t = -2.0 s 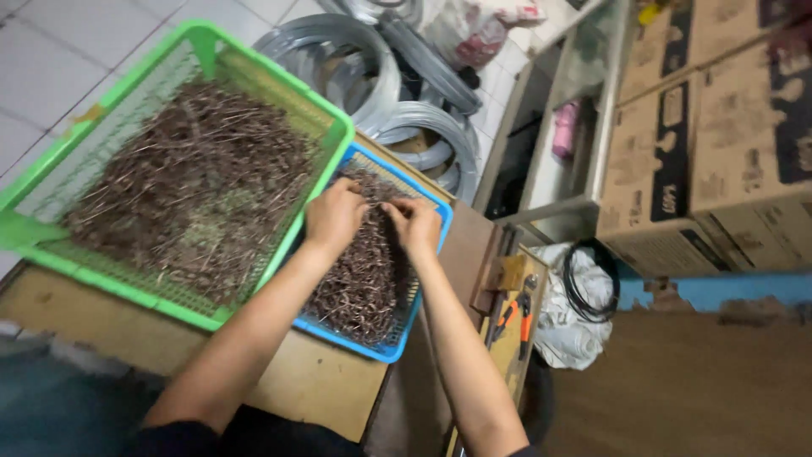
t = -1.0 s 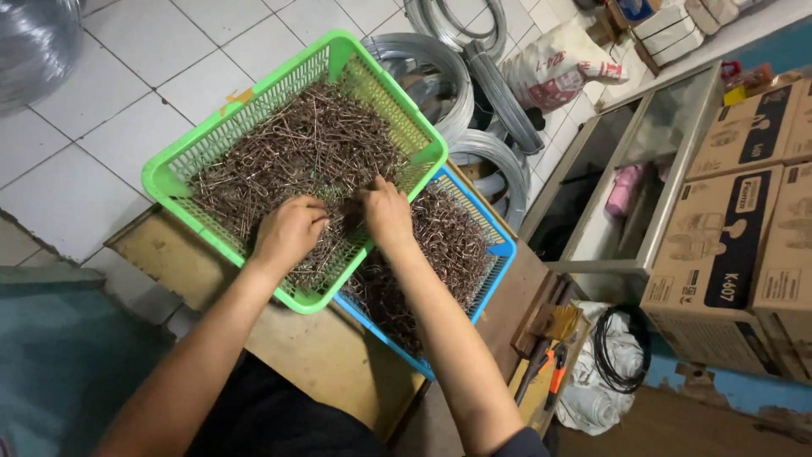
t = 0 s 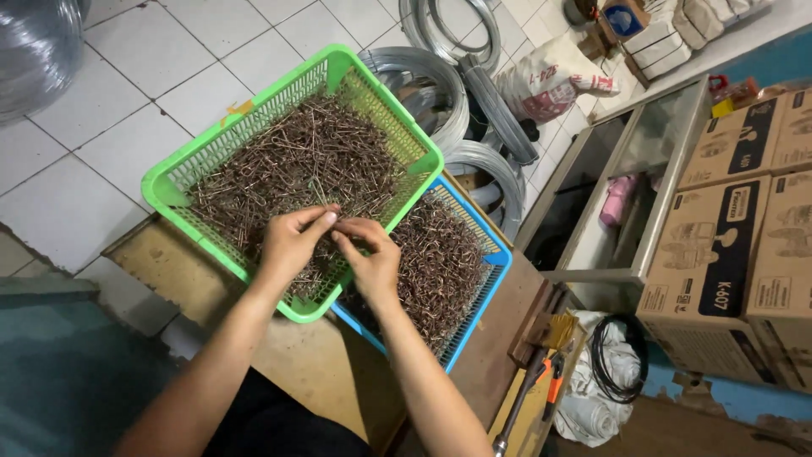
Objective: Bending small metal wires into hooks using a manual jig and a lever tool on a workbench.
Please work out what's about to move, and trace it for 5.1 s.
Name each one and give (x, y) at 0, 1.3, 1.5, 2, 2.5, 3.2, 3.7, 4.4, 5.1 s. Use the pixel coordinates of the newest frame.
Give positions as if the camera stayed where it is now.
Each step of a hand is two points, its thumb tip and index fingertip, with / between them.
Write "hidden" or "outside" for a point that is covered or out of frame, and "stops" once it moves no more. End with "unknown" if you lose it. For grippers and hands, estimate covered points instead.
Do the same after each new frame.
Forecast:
long steel lever bar: (511, 416) (508, 425) (507, 423) (569, 450) (557, 444) (522, 429) (541, 435) (524, 428) (522, 416)
small copper-colored wire: (335, 222) (547, 329) (545, 328) (530, 330) (546, 335) (548, 334) (548, 336) (560, 337) hidden
left hand: (337, 214)/(338, 210) (530, 322)/(530, 320) (530, 321)/(528, 319) (520, 324)/(522, 319) (540, 334)/(540, 332) (545, 333)/(545, 331) (545, 334)/(544, 334) (558, 338)/(557, 339) (558, 339)/(556, 334)
right hand: (330, 235)/(337, 226) (500, 420)/(507, 431) (498, 425)/(505, 436) (564, 444)/(565, 456) (551, 443)/(552, 456) (519, 428)/(514, 442) (563, 405)/(532, 431) (537, 400)/(505, 424) (532, 397)/(497, 421)

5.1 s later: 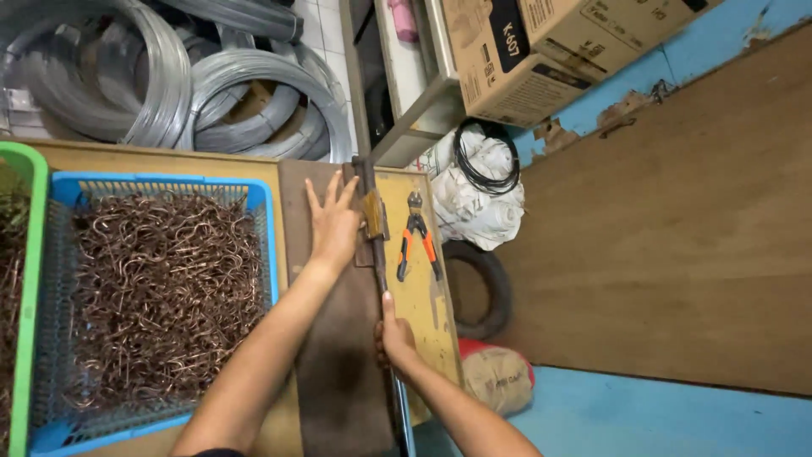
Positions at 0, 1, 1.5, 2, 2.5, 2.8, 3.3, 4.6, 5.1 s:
long steel lever bar: (387, 317) (417, 321) (425, 304) (398, 330) (371, 334) stops
small copper-colored wire: hidden (365, 240) (364, 245) (340, 252) (307, 300) (180, 317) hidden hidden hidden
small copper-colored wire: hidden hidden hidden hidden hidden hidden hidden outside (78, 287)
left hand: (366, 225)/(362, 221) (360, 244)/(359, 236) (360, 247)/(362, 239) (336, 253)/(337, 251) (293, 314)/(296, 308) (163, 336)/(167, 331) (12, 341)/(19, 330) outside (54, 319)/(72, 298)
right hand: (383, 294)/(373, 338) (402, 290)/(410, 307) (410, 278)/(411, 287) (389, 312)/(396, 322) (344, 316)/(351, 284) (194, 310)/(189, 299) (62, 271)/(79, 264) outside (89, 266)/(99, 254)

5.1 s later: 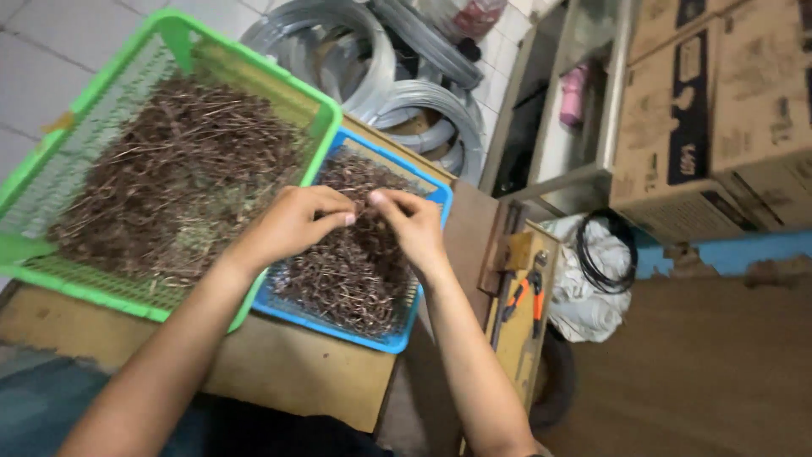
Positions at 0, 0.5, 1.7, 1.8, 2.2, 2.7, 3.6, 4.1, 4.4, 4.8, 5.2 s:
long steel lever bar: (495, 333) (495, 333) (504, 354) (510, 353) (559, 353) (539, 359) (516, 357) (502, 353) stops
small copper-colored wire: (363, 207) (496, 262) (492, 255) (489, 253) (492, 256) (505, 257) (507, 256) (512, 256) stops
left hand: (351, 220)/(361, 212) (484, 262)/(487, 258) (481, 255)/(472, 254) (477, 254)/(469, 254) (480, 253)/(473, 251) (500, 258)/(497, 257) (505, 257)/(505, 253) (509, 257)/(506, 256) (515, 263)/(512, 264) (511, 258)/(515, 260) (506, 256)/(513, 259)
right hand: (373, 197)/(375, 192) (515, 262)/(501, 262) (493, 336)/(503, 344) (497, 337)/(508, 346) (541, 328)/(554, 340) (525, 335)/(539, 348) (528, 328)/(489, 350) (506, 323)/(481, 350) (508, 324)/(482, 353) stops

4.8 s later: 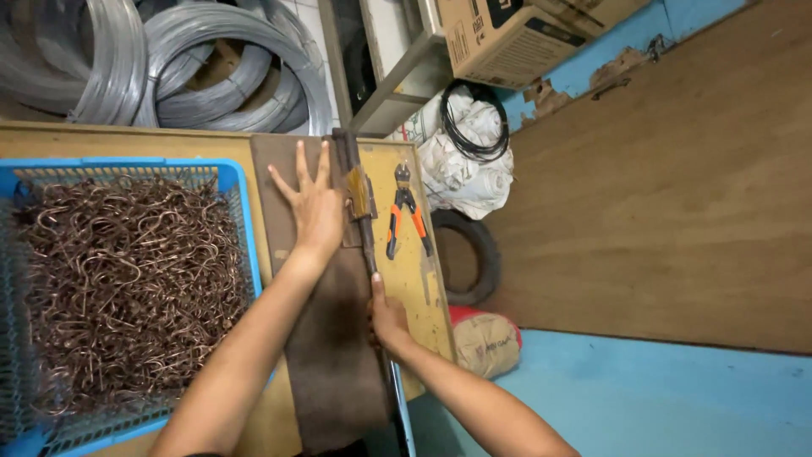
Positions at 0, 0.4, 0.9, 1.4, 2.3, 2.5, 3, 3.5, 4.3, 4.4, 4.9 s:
small copper-colored wire: (349, 202) (348, 203) (351, 201) (346, 206) (332, 238) (326, 248) (277, 381) (135, 301) hidden hidden hidden
left hand: (339, 207)/(346, 208) (335, 208)/(343, 207) (338, 206)/(346, 207) (341, 209)/(341, 201) (319, 247)/(315, 241) (311, 258)/(307, 252) (260, 389)/(262, 378) (81, 379)/(77, 362) outside outside outside
right hand: (374, 277)/(364, 318) (375, 275)/(363, 321) (375, 276)/(366, 316) (377, 294)/(387, 295) (374, 296)/(387, 295) (366, 298)/(378, 300) (296, 395)/(295, 362) (136, 299)/(157, 292) outside outside outside

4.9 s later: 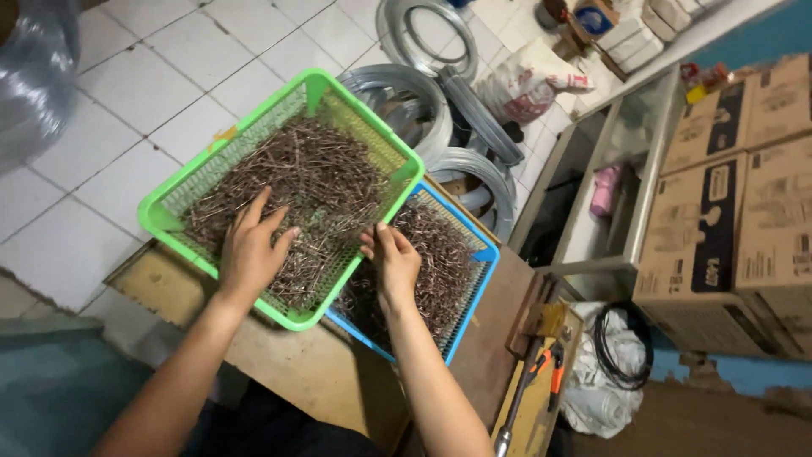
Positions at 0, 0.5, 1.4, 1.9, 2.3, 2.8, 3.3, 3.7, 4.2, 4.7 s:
long steel lever bar: (514, 406) (514, 406) (511, 426) (568, 439) (564, 435) (559, 438) (543, 432) (530, 422) (527, 413) (532, 405)
small copper-colored wire: (374, 232) (467, 299) (543, 325) (523, 316) (524, 318) (528, 320) (540, 326) stops
left hand: (295, 233)/(283, 211) (455, 301)/(464, 298) (531, 318)/(530, 317) (516, 315)/(516, 313) (519, 306)/(518, 308) (523, 313)/(522, 316) (538, 324)/(537, 322) stops
right hand: (378, 226)/(377, 227) (481, 300)/(472, 304) (505, 432)/(514, 436) (567, 436)/(574, 446) (561, 436)/(568, 444) (556, 435)/(564, 443) (540, 437)/(551, 449) (525, 432)/(535, 443) (555, 392)/(505, 398) (550, 378)/(520, 405)

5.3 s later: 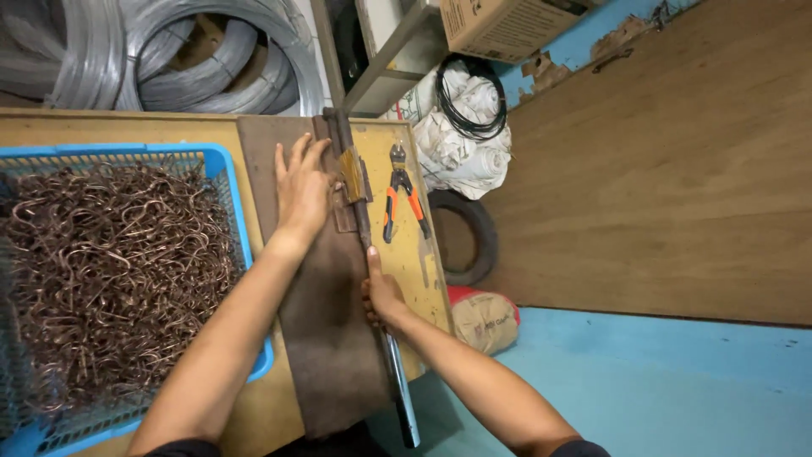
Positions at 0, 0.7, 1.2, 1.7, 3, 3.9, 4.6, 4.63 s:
long steel lever bar: (377, 286) (376, 281) (378, 289) (390, 298) (375, 305) (363, 302) stops
small copper-colored wire: (339, 185) (341, 186) (342, 187) (339, 195) (296, 294) hidden hidden hidden
left hand: (340, 184)/(341, 183) (329, 186)/(336, 185) (337, 184)/(338, 186) (339, 195)/(338, 187) (287, 302)/(289, 299) (63, 392)/(68, 368) outside outside
right hand: (372, 251)/(361, 298) (368, 251)/(359, 294) (369, 252)/(360, 294) (374, 278)/(391, 282) (358, 286)/(377, 273) (88, 352)/(80, 330) outside outside

